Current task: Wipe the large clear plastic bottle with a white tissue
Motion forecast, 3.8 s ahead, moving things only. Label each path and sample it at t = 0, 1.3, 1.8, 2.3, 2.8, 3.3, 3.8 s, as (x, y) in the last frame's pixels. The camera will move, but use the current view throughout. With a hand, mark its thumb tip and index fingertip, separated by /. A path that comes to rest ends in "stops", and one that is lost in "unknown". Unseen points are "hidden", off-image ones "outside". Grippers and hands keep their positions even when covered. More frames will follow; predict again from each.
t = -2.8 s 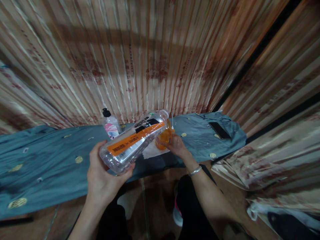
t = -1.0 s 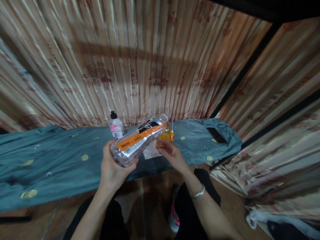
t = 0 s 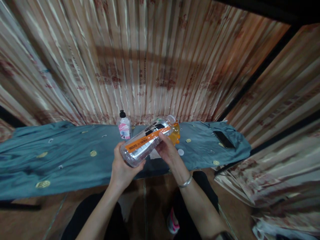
large clear plastic bottle with orange label: (147, 141) (122, 141) (119, 141) (115, 142) (117, 143) stops
right hand: (156, 133)/(157, 133) (117, 137)/(130, 130) (113, 140)/(124, 129) (110, 147)/(121, 131) (107, 153)/(125, 131) (155, 163)/(158, 149) (183, 157)/(181, 150)

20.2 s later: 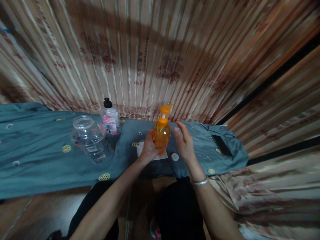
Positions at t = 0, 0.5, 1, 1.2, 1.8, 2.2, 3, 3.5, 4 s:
orange soap bottle: (161, 135) (142, 135) (135, 137) (134, 137) (146, 137) (143, 137) (145, 137) (143, 140) (150, 133)
orange pump dispenser top: (165, 114) (144, 112) (137, 113) (135, 114) (151, 115) (147, 115) (155, 114) (154, 115) (156, 112)
left hand: (166, 146)/(159, 132) (148, 146)/(137, 131) (141, 148)/(130, 132) (139, 149)/(128, 132) (150, 149)/(140, 133) (150, 149)/(139, 132) (151, 150)/(143, 133) (148, 144)/(143, 136) (148, 144)/(145, 137)
right hand: (172, 129)/(173, 122) (162, 148)/(162, 145) (157, 144)/(155, 143) (156, 145)/(157, 140) (159, 125)/(159, 126) (147, 135)/(147, 125) (154, 136)/(156, 122) (144, 144)/(157, 125) (144, 153)/(145, 136)

